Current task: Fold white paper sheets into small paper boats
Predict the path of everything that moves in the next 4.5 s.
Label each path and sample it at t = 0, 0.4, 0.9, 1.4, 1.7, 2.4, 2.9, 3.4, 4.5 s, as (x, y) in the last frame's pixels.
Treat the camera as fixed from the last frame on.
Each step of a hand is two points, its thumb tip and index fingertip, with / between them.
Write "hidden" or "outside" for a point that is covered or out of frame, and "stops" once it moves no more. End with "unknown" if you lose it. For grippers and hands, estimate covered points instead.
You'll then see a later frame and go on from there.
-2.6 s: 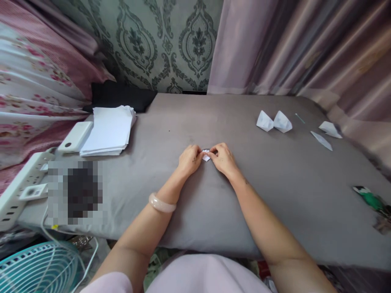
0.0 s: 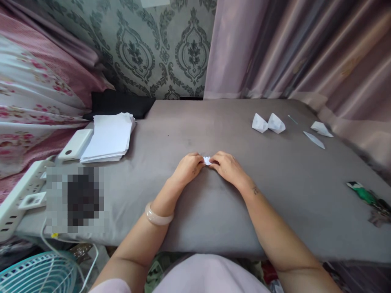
small white paper boat: (207, 160) (206, 159) (206, 160) (206, 158) (206, 155) (208, 154) (208, 152) (207, 153) (207, 156)
left hand: (204, 163)/(205, 166) (203, 160)/(204, 165) (203, 162)/(203, 162) (208, 159)/(202, 158) (207, 155)/(200, 154) (212, 156)/(208, 158) (212, 153)/(207, 157) (211, 158)/(209, 149) (209, 154)/(209, 153)
right hand: (211, 164)/(209, 163) (211, 161)/(209, 164) (209, 160)/(211, 160) (207, 155)/(208, 156) (211, 148)/(209, 158) (209, 149)/(211, 157) (210, 148)/(210, 154) (209, 151)/(212, 148) (208, 152)/(208, 152)

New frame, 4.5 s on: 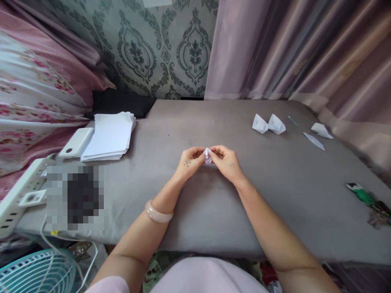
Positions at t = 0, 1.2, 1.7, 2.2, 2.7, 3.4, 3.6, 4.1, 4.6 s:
left hand: (209, 154)/(209, 153) (207, 157)/(208, 157) (206, 149)/(203, 151) (204, 159)/(206, 159) (200, 158)/(198, 159) (198, 156)/(200, 155) (198, 157)/(205, 156) (198, 159)/(205, 160) (203, 163)/(202, 164)
right hand: (208, 152)/(208, 151) (208, 157)/(206, 156) (208, 157)/(208, 155) (207, 160)/(205, 159) (212, 160)/(212, 162) (217, 158)/(214, 156) (218, 159)/(209, 157) (220, 161)/(212, 160) (215, 163)/(213, 163)

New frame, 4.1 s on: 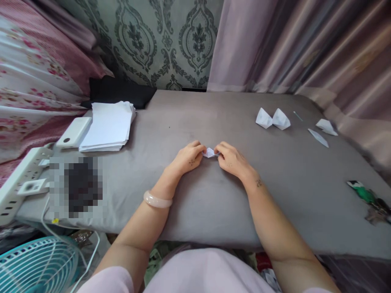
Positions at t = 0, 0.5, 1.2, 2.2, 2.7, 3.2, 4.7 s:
small white paper boat: (210, 152) (209, 153) (208, 154) (207, 158) (203, 152) (209, 146) (236, 122)
left hand: (200, 152)/(206, 154) (205, 157)/(204, 157) (203, 154)/(203, 156) (207, 149)/(206, 151) (202, 140)/(202, 145) (208, 144)/(209, 144) (188, 135)/(191, 138)
right hand: (222, 155)/(214, 154) (217, 157)/(215, 157) (215, 156)/(212, 153) (211, 157)/(208, 159) (213, 144)/(211, 149) (215, 143)/(215, 145) (238, 132)/(233, 132)

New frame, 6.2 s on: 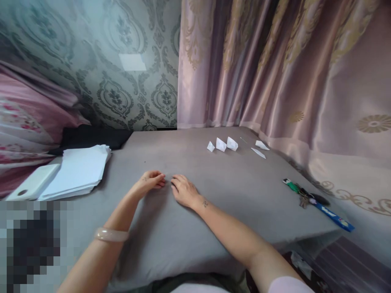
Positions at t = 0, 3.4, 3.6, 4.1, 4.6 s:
white paper sheet: hidden hidden (101, 159) (138, 169) (152, 177)
white paper sheet: hidden hidden (91, 151) (115, 162) (110, 164)
right hand: (173, 187)/(170, 183) (176, 185)/(173, 186) (175, 184)/(172, 184) (170, 179)/(167, 178) (167, 175)/(165, 172)

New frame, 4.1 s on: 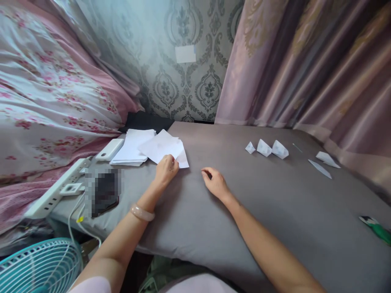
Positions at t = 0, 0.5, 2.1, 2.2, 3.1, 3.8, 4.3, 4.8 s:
white paper sheet: (176, 155) (186, 165) (204, 174) (204, 174) (204, 190) (205, 190) (208, 189) (211, 184)
white paper sheet: (159, 146) (156, 146) (136, 142) (135, 141) (135, 145) stops
left hand: (174, 161)/(175, 162) (189, 174)/(189, 176) (136, 143)/(137, 146) (133, 143)/(140, 147) (212, 185)/(207, 169) (213, 184)/(206, 168) stops
right hand: (203, 172)/(200, 171) (200, 168)/(198, 164) (216, 174)/(214, 173) (216, 174)/(214, 174) (215, 182)/(204, 174) (216, 167)/(217, 163) (218, 160)/(218, 163) (219, 161)/(221, 162)

